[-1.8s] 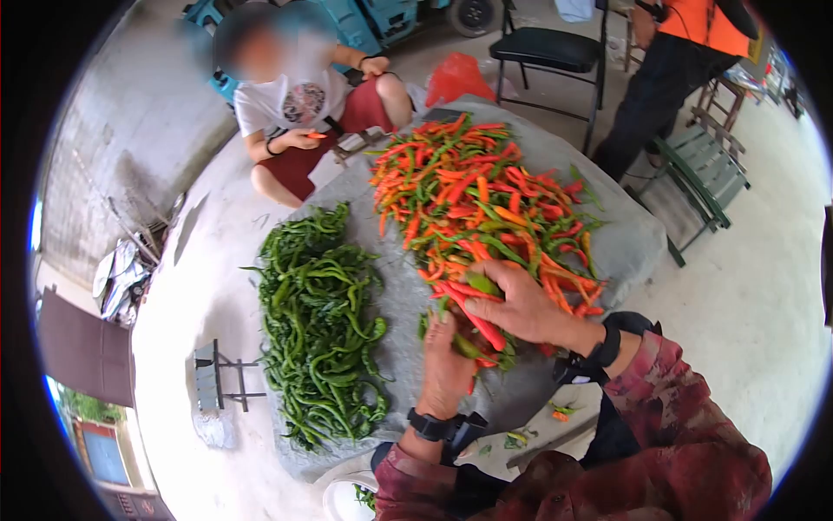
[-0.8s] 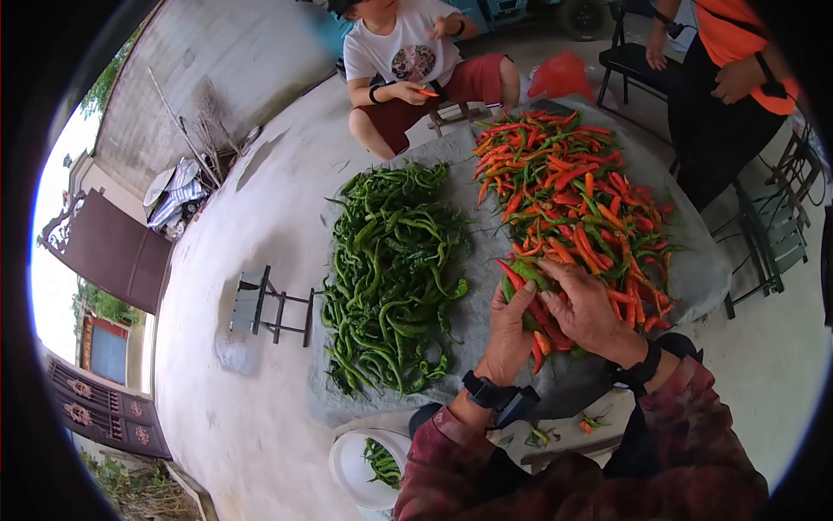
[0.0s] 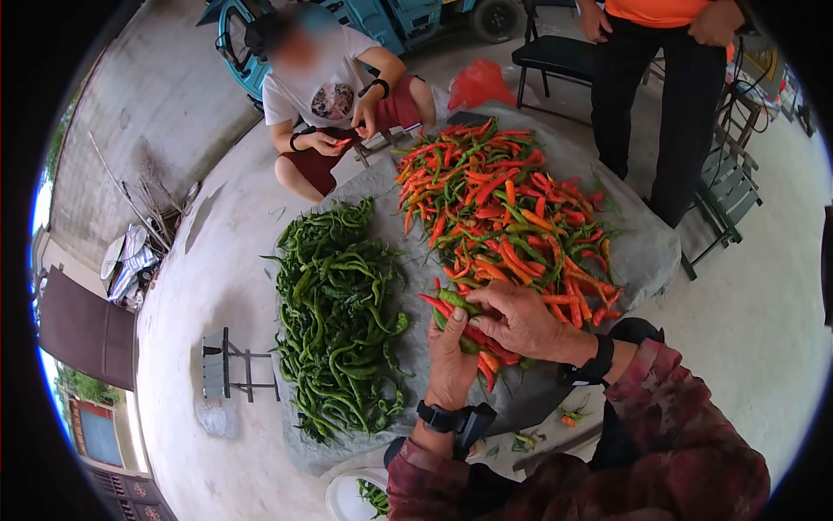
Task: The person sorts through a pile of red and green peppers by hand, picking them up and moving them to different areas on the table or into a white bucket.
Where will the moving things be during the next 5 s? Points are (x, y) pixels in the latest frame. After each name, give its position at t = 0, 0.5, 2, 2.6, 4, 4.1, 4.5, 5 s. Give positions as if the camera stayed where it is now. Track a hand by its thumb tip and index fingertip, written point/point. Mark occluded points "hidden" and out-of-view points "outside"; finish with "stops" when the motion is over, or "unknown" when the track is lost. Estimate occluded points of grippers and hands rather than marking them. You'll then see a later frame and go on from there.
bunch of red and green peppers: (452, 310) (446, 310) (443, 304) (443, 307) (450, 306) (456, 307) (467, 301) (469, 313)
left hand: (459, 310)/(459, 296) (458, 308)/(455, 296) (456, 305)/(450, 293) (470, 308)/(459, 291) (477, 309)/(470, 291) (484, 311)/(476, 293) (494, 312)/(481, 289) (503, 320)/(474, 293)
right hand: (477, 324)/(472, 302) (479, 322)/(469, 303) (477, 325)/(465, 298) (480, 327)/(480, 309) (491, 314)/(489, 305) (497, 310)/(495, 302) (514, 301)/(513, 294) (574, 314)/(573, 306)

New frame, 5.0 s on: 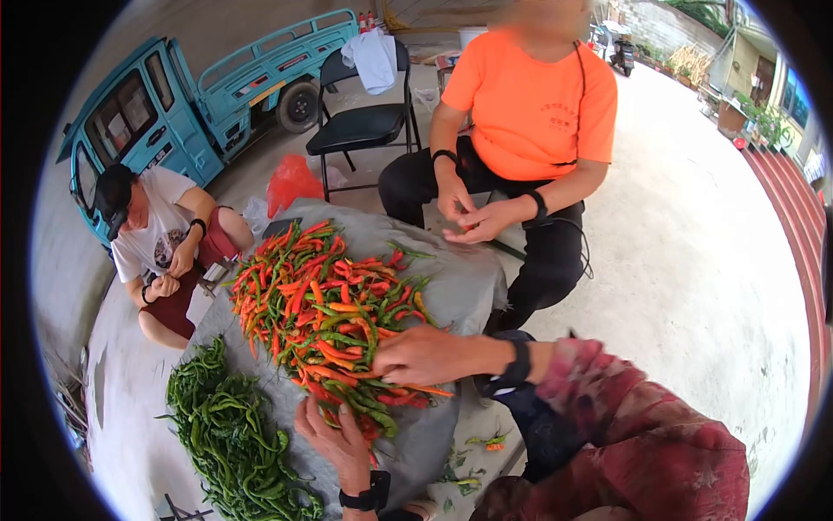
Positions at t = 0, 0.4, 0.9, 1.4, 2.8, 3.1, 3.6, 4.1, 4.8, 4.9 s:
bunch of red and green peppers: (328, 409) (341, 437) stops
left hand: (339, 408)/(305, 396) (506, 433)/(511, 429) (474, 390)/(480, 388) (476, 387)/(481, 384) (497, 417)/(492, 405) (528, 430)/(527, 402) (723, 498)/(725, 432) (721, 468)/(726, 402) (513, 416)/(501, 388) (495, 412)/(492, 398)
right hand: (390, 379)/(387, 372) (527, 364)/(519, 355) (490, 358)/(486, 353) (511, 358)/(511, 356) (543, 354)/(539, 358) (519, 366)/(515, 348) (515, 366)/(509, 350) (515, 368)/(507, 355) (515, 363)/(507, 351) (517, 358)/(510, 349)

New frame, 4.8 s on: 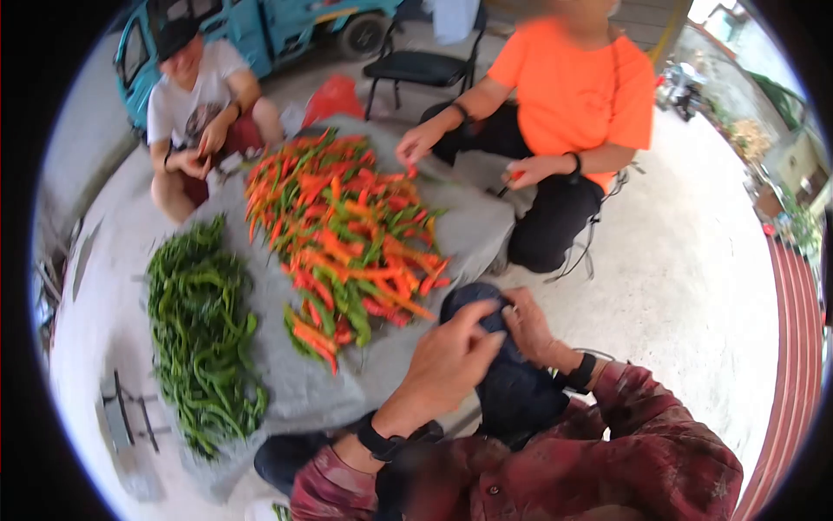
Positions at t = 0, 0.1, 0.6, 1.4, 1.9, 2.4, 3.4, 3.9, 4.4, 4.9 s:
left hand: (498, 343)/(493, 313) (473, 349)/(474, 337) (452, 339)/(444, 332) (457, 378)/(452, 378) (286, 303)/(286, 299) (314, 319)/(292, 322) (329, 314)/(308, 298) (325, 308)/(309, 296) (331, 310)/(314, 299) (336, 315)/(319, 297)
right hand: (504, 312)/(500, 298) (508, 306)/(504, 297) (495, 310)/(489, 317) (498, 300)/(509, 307) (327, 251)/(338, 243) (335, 285)/(314, 258) (353, 281)/(310, 248) (341, 287)/(306, 250) (338, 258)/(304, 229) (347, 187)/(333, 159)

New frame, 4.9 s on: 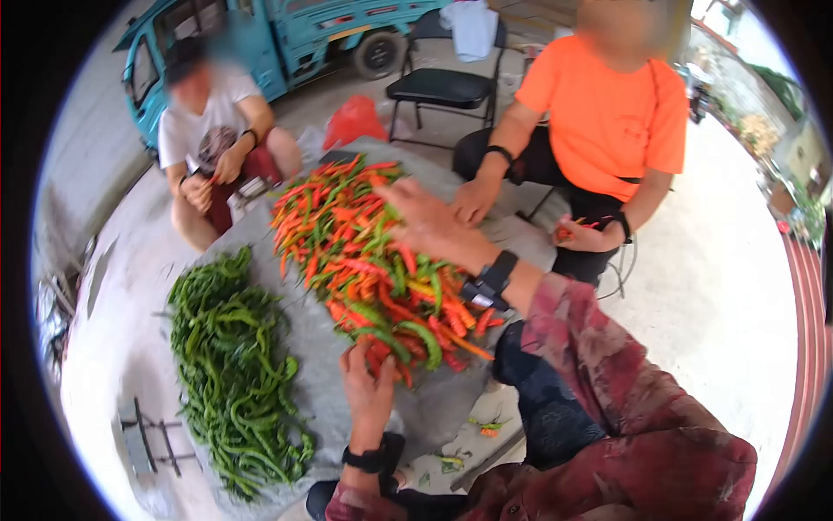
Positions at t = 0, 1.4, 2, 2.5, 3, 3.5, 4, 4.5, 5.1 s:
pair of yellow-orange peppers: hidden hidden (386, 336) (377, 323) (393, 292) (382, 289) stops
small red pepper: hidden hidden hidden hidden hidden (384, 369) (370, 320) (356, 275) hidden
long red pepper: hidden hidden (369, 282) (369, 282) (369, 282) (369, 282) (369, 282) (369, 282) (357, 294)
left hand: (389, 362)/(369, 343) (365, 363)/(358, 342) (375, 357)/(361, 339) (368, 362)/(360, 339) (368, 361)/(359, 341) (363, 360)/(355, 348) (354, 362)/(345, 347) (348, 358)/(331, 344) (348, 359)/(332, 342)
right hand: (397, 227)/(380, 196) (381, 344)/(359, 312) (406, 276)/(400, 261) (385, 353)/(369, 327) (392, 310)/(381, 258) (383, 356)/(371, 333) (378, 334)/(363, 307) (367, 290)/(354, 263) (375, 301)/(376, 294)

